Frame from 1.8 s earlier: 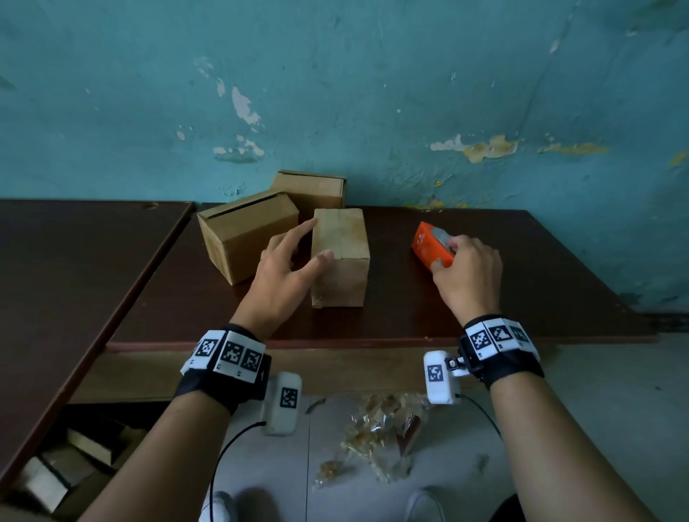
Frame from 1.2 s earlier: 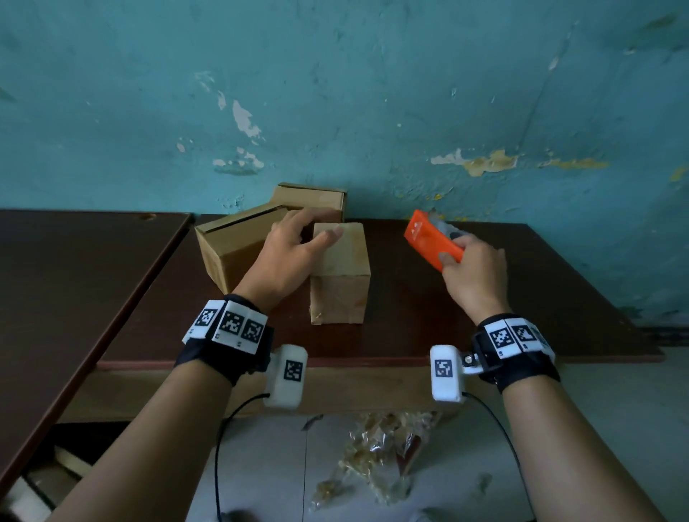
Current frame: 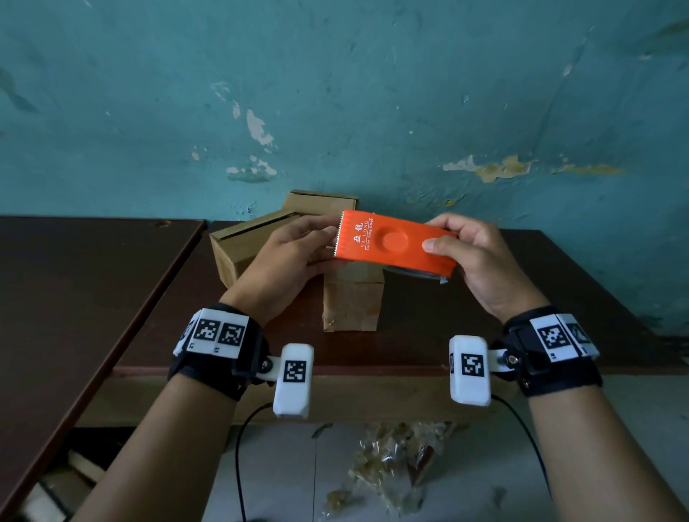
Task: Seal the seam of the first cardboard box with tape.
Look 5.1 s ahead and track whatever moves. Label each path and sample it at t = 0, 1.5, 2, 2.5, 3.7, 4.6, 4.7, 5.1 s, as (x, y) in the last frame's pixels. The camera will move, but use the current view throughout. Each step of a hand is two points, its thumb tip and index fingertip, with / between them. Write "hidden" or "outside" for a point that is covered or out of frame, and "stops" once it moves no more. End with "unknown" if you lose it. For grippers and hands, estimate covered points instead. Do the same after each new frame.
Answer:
orange tape dispenser with tape roll: (394, 245) (402, 254) (415, 254) (419, 257) (410, 262) stops
left hand: (328, 232)/(341, 227) (336, 243)/(328, 227) (321, 242)/(311, 229) (322, 246)/(309, 233) (308, 246)/(295, 234) stops
right hand: (425, 241)/(417, 240) (405, 257)/(425, 262) (419, 256)/(439, 261) (421, 259)/(441, 263) (412, 270)/(438, 266) (415, 265)/(439, 266) (417, 264)/(439, 265) (417, 262)/(445, 267)

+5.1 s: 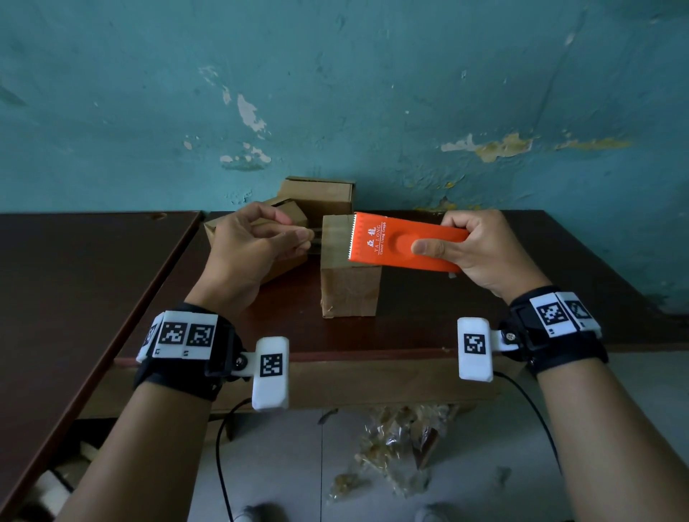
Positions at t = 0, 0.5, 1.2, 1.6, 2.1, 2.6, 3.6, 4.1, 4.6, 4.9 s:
orange tape dispenser with tape roll: (408, 242) (411, 245) (414, 244) (419, 249) (424, 247) (430, 249) (460, 250) (455, 254) (454, 257) (452, 260)
left hand: (300, 234)/(288, 222) (306, 238)/(295, 228) (296, 237)/(282, 225) (293, 239)/(281, 228) (296, 239)/(283, 228) (298, 240)/(287, 229) (296, 246)/(284, 240) (302, 250)/(290, 250) (302, 251)/(288, 249) (303, 255)/(290, 252)
right hand: (414, 243)/(443, 248) (418, 249)/(435, 244) (421, 248)/(442, 247) (428, 253)/(448, 252) (432, 251)/(452, 250) (437, 248)/(460, 252) (466, 225)/(483, 251) (457, 229)/(475, 248) (457, 235)/(469, 254) (455, 238)/(466, 256)

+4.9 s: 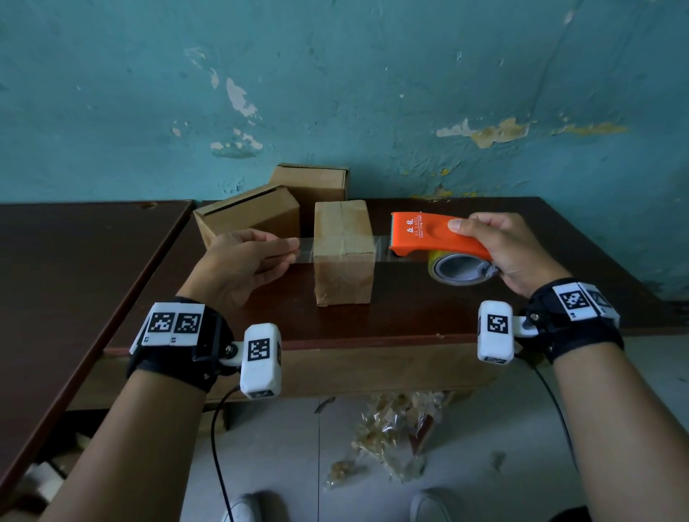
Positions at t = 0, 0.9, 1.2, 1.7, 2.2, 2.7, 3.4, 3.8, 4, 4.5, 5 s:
small taped cardboard box: (344, 252) (344, 252) (344, 252) (345, 253) (345, 251) (336, 245) stops
orange tape dispenser with tape roll: (447, 245) (441, 254) (440, 255) (441, 256) (444, 254) (420, 259) (422, 260) (433, 264) (428, 268) (419, 276) (416, 281)
left hand: (295, 242)/(282, 239) (304, 250)/(291, 248) (320, 243)/(298, 250) (337, 239)/(321, 216) (380, 286)/(359, 252) (349, 259)/(347, 226) (347, 256)/(346, 224) (343, 256)/(345, 224) (346, 255)/(344, 226) stops
right hand: (450, 223)/(461, 241) (446, 232)/(439, 246) (444, 233)/(443, 247) (445, 232)/(447, 247) (443, 236)/(451, 247) (425, 239)/(423, 261) (422, 240)/(433, 264) (430, 244)/(438, 266) (417, 245)/(435, 269) (398, 245)/(415, 271) (400, 252)/(418, 266)

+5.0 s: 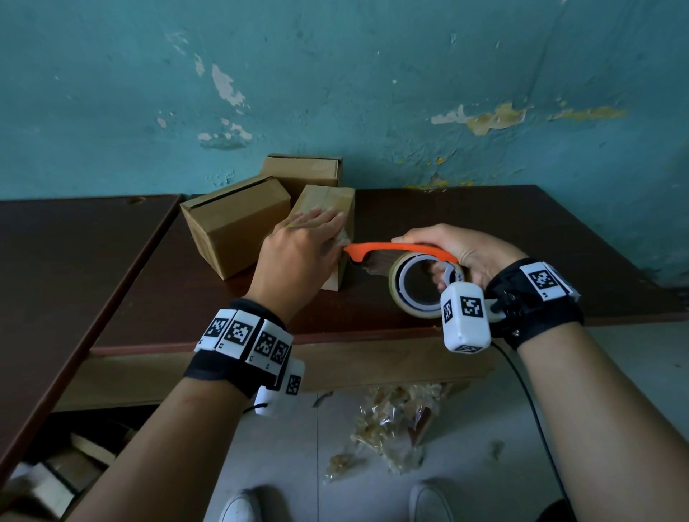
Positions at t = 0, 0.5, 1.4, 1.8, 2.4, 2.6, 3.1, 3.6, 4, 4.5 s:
small taped cardboard box: (325, 237) (326, 236) (326, 237) (318, 235) (316, 234) stops
orange tape dispenser with tape roll: (411, 272) (409, 273) (398, 250) (376, 232) (369, 223) (354, 267) (387, 212) (388, 229) (400, 243) (400, 243)
left hand: (337, 242)/(339, 216) (338, 243)/(340, 215) (328, 244)/(343, 209) (326, 243)/(341, 209) (322, 247)/(339, 202) (322, 245)/(337, 205) (319, 247)/(332, 214) (311, 239)/(320, 197) (251, 217)/(263, 208) (263, 207)/(265, 193)
right hand: (394, 242)/(414, 256) (393, 243)/(418, 258) (368, 223)/(403, 236) (365, 217)/(400, 220) (370, 215)/(389, 225) (355, 254)/(377, 259) (402, 189)/(424, 219) (392, 238)/(415, 220) (369, 216)/(359, 206) (356, 207)/(350, 194)

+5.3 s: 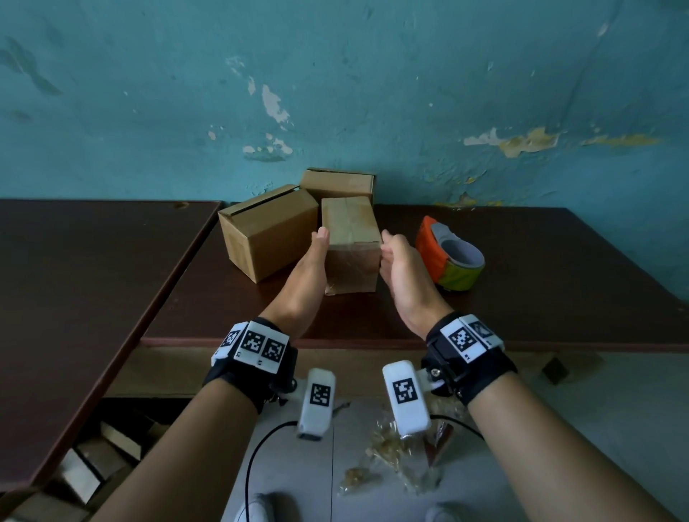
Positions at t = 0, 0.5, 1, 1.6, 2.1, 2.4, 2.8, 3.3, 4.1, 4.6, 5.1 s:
left hand: (327, 222)/(331, 230) (316, 256)/(326, 233) (326, 257)/(325, 235) (334, 268)/(325, 234) (342, 233)/(329, 234) (347, 233)/(335, 238) (346, 243)/(329, 241) (341, 256)/(327, 237) (339, 249)/(328, 237) (336, 249)/(329, 238) (361, 250)/(328, 220)
right hand: (385, 236)/(377, 234) (393, 261)/(382, 230) (386, 257)/(383, 232) (382, 260)/(382, 230) (384, 228)/(384, 248) (376, 232)/(378, 242) (375, 247)/(379, 236) (378, 256)/(381, 236) (379, 246)/(380, 234) (384, 259)/(378, 234) (382, 247)/(372, 229)

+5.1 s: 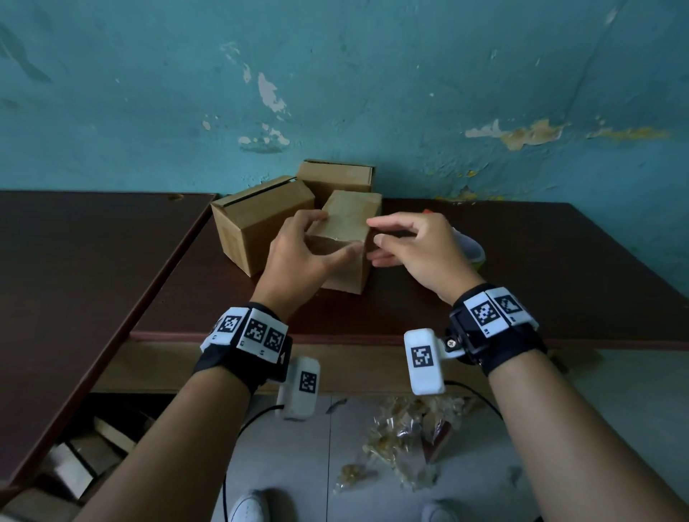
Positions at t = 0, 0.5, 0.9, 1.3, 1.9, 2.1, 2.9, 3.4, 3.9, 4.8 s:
small taped cardboard box: (346, 241) (358, 246) (368, 254) stops
orange tape dispenser with tape roll: (466, 246) (466, 246) (466, 246) (466, 246) (466, 246) (466, 246) (466, 246) (451, 249) (438, 252) (449, 209)
left hand: (357, 243)/(325, 212) (360, 261)/(337, 221) (347, 257)/(346, 224) (338, 250)/(346, 218) (338, 235)/(334, 211) (364, 240)/(344, 211) (372, 254)/(352, 214) (341, 231)/(350, 207) (342, 233)/(351, 214) (326, 212)/(336, 202)
right hand: (380, 240)/(370, 221) (395, 224)/(385, 213) (391, 221)/(388, 202) (399, 224)/(393, 211) (387, 225)/(396, 221) (385, 226)/(393, 223) (425, 213)/(422, 216) (388, 236)/(393, 223) (426, 221)/(429, 218) (456, 213)/(466, 233)

